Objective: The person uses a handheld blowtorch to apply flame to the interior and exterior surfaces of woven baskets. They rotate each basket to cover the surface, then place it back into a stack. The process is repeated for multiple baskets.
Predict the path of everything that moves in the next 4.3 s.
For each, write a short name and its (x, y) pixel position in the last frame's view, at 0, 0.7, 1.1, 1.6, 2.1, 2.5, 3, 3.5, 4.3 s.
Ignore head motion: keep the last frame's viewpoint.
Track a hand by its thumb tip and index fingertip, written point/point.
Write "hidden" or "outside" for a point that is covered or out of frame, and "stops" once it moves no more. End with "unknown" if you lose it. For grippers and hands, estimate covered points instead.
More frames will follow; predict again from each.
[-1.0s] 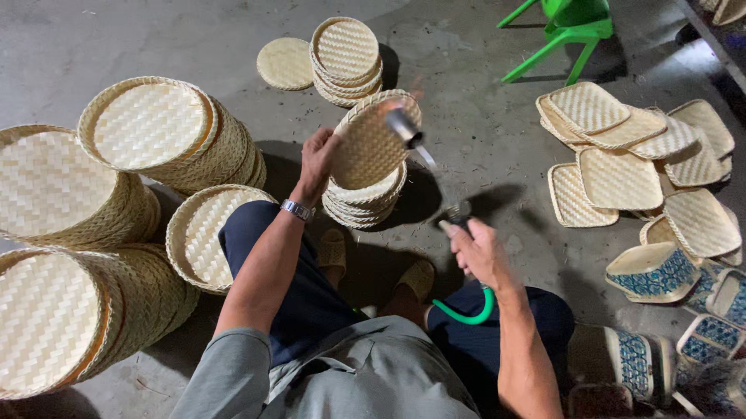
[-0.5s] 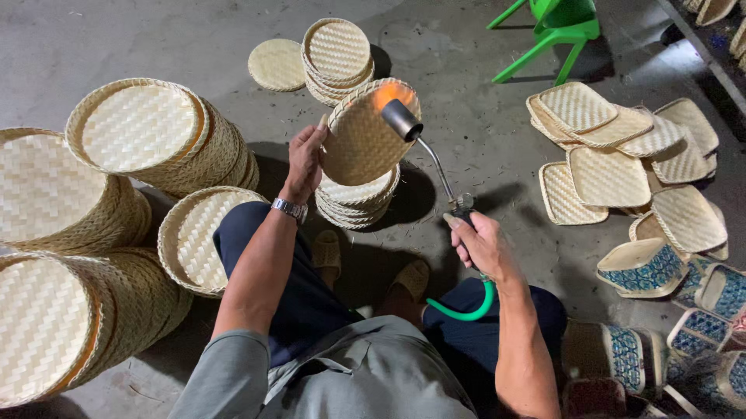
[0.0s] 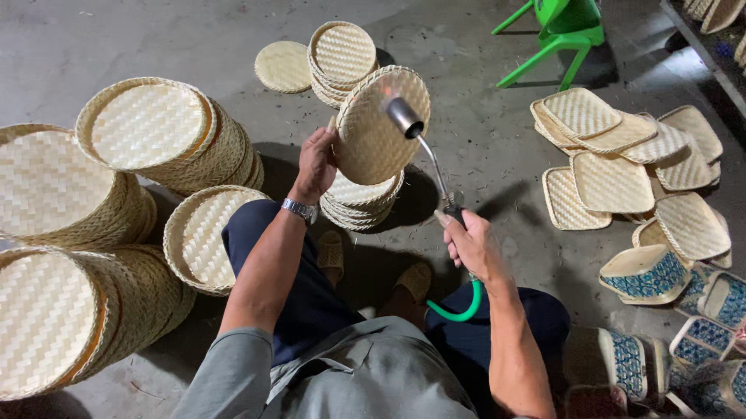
blowtorch with green hose: (441, 182) (409, 199) (440, 184) (434, 196) (432, 182) (455, 193) (459, 188) (467, 184) (447, 172)
round woven bamboo basket: (380, 125) (350, 87) (331, 81) (341, 77) (363, 90) (346, 72) (342, 85) (352, 110) (357, 136)
left hand: (333, 131)/(338, 134) (300, 116)/(309, 102) (277, 120)/(289, 105) (280, 110)/(291, 96) (294, 107)/(310, 96) (280, 95)/(293, 83) (274, 93)/(287, 80) (286, 99)/(293, 97) (320, 110)/(328, 120)
right hand: (442, 217)/(445, 232) (429, 243)/(429, 250) (446, 231)/(452, 245) (449, 241)/(455, 258) (446, 221)/(453, 241) (460, 235)/(465, 255) (471, 227)/(477, 248) (479, 222)/(488, 244) (462, 211)/(470, 231)

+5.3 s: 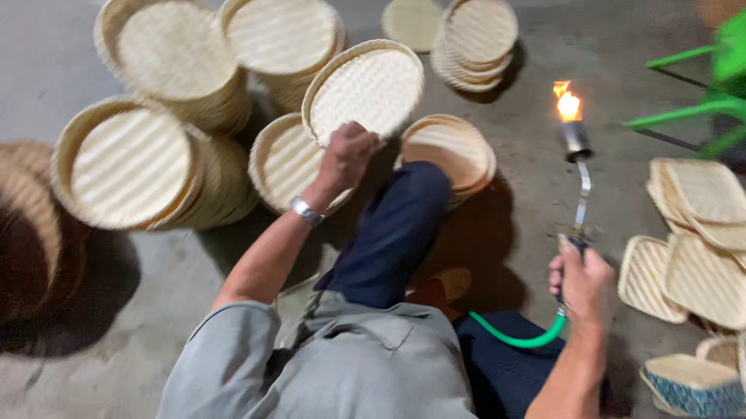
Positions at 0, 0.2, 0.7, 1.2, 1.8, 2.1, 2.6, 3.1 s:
blowtorch with green hose: (582, 209) (584, 206) (580, 205) (581, 203) (579, 206) (584, 221) (551, 224) (505, 212)
round woven bamboo basket: (362, 94) (320, 129) (297, 160) (287, 152) stops
round woven bamboo basket: (446, 152) (446, 152) (446, 152) (446, 152) (446, 152) (446, 152) (428, 142) (470, 69)
left hand: (375, 145)/(372, 145) (345, 187)/(348, 179) (316, 217)/(326, 197) (367, 195)/(375, 178) (360, 184)/(363, 176) (401, 157)/(388, 153) (394, 149)/(392, 151) (422, 85)/(423, 81)
right hand: (564, 242)/(560, 262) (568, 246)/(564, 261) (562, 245)/(560, 261) (562, 243)/(557, 259) (556, 245)/(550, 263) (558, 254)/(549, 271) (535, 257)/(530, 269) (498, 250)/(498, 266)

